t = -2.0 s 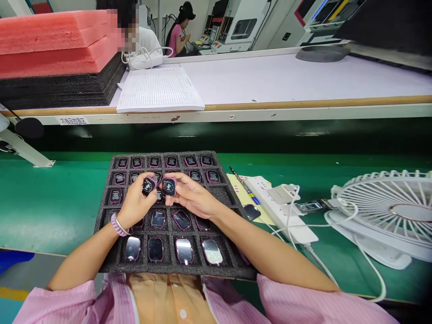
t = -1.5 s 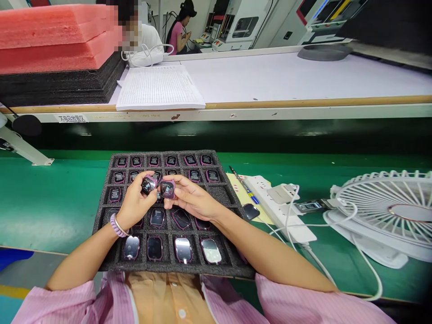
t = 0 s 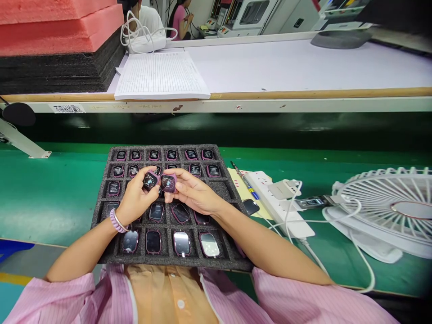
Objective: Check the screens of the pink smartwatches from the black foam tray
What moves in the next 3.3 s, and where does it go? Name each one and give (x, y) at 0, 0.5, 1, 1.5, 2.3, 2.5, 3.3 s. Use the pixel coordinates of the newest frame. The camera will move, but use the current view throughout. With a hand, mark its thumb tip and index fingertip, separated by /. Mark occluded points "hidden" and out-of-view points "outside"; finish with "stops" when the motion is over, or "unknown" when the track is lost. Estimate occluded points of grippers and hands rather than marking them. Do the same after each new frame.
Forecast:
pink smartwatch: (150, 181) (150, 180) (155, 178) (157, 181) stops
pink smartwatch: (168, 184) (168, 184) (175, 177) (173, 179) stops
right hand: (176, 185)/(163, 174) (176, 186)/(164, 175) (174, 177)/(170, 167) (173, 187)/(168, 170) (172, 189)/(167, 172) stops

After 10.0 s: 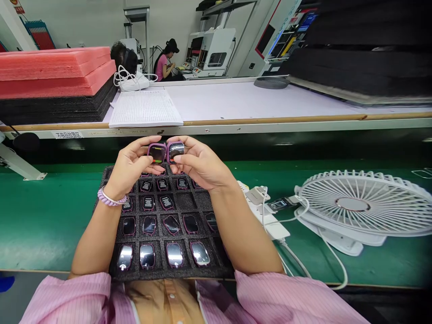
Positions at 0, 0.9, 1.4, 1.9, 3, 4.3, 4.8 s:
pink smartwatch: (157, 153) (144, 69) (134, 52) (130, 49) (150, 168) (148, 169) (142, 171)
pink smartwatch: (175, 151) (172, 70) (177, 59) (183, 55) (171, 167) hidden hidden
left hand: (155, 160)/(160, 138) (158, 92)/(144, 38) (146, 77)/(131, 15) (145, 74)/(127, 5) (158, 174)/(151, 156) (155, 177)/(148, 160) (149, 167)/(142, 162)
right hand: (170, 160)/(169, 144) (169, 85)/(161, 47) (171, 77)/(163, 35) (177, 77)/(170, 35) (170, 174)/(164, 155) unknown

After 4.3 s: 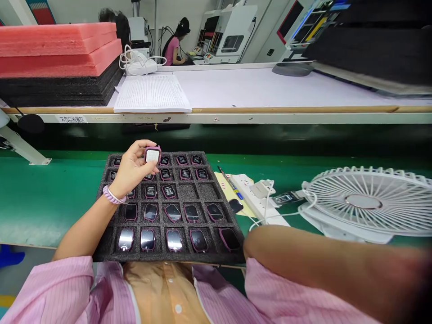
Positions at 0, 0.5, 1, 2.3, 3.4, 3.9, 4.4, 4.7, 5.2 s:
pink smartwatch: (153, 156) (146, 157) (149, 155) (154, 157) hidden hidden (211, 171) (196, 185) (178, 193)
pink smartwatch: hidden hidden (264, 143) (176, 174) (172, 174) (178, 175) (198, 174) (213, 183) (190, 190)
left hand: (160, 163)/(153, 146) (153, 153)/(147, 149) (155, 159)/(151, 147) (157, 163)/(154, 148) unknown

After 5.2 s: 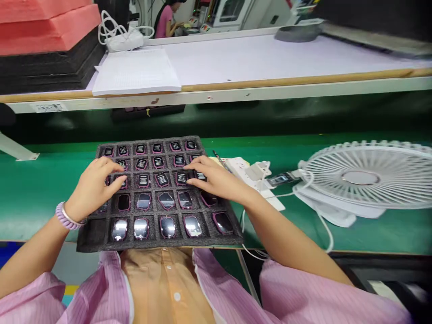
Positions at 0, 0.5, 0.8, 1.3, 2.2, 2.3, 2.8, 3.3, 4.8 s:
pink smartwatch: (182, 177) (201, 175) stops
pink smartwatch: (103, 206) (95, 207) (90, 203) (109, 161) (129, 159) stops
pink smartwatch: (123, 202) (119, 205) (118, 209) (137, 175) (149, 157) (151, 156) (149, 158) stops
left hand: (125, 176)/(123, 173) (107, 205)/(98, 204) (101, 200)/(98, 201) (128, 164)/(128, 154) (140, 164)/(136, 151) (140, 163)/(136, 151) (140, 165)/(138, 152) (137, 164)/(134, 152) (140, 163)/(138, 152)
right hand: (186, 180)/(180, 169) (121, 208)/(129, 198) (121, 213)/(122, 206) (142, 176)/(138, 163) (159, 159)/(148, 148) (158, 158)/(148, 147) (158, 162)/(146, 152) stops

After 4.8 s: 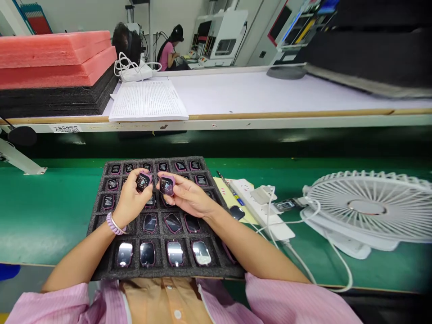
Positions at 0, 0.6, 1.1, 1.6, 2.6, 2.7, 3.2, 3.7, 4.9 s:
pink smartwatch: (142, 182) (146, 184) (146, 184) (149, 181) (155, 186) stops
left hand: (150, 184)/(148, 172) (153, 188)/(151, 175) (153, 188)/(151, 175) (153, 182)/(149, 168) (158, 188)/(154, 178) (158, 188)/(154, 178) (156, 182)/(155, 178) (157, 191)/(157, 180) (157, 189)/(156, 179)
right hand: (173, 187)/(159, 174) (176, 188)/(160, 175) (174, 190)/(160, 177) (169, 181)/(163, 172) (166, 190)/(163, 178) (166, 189)/(163, 178) (169, 179)/(165, 178) (164, 187)/(165, 180) (167, 191)/(163, 180)

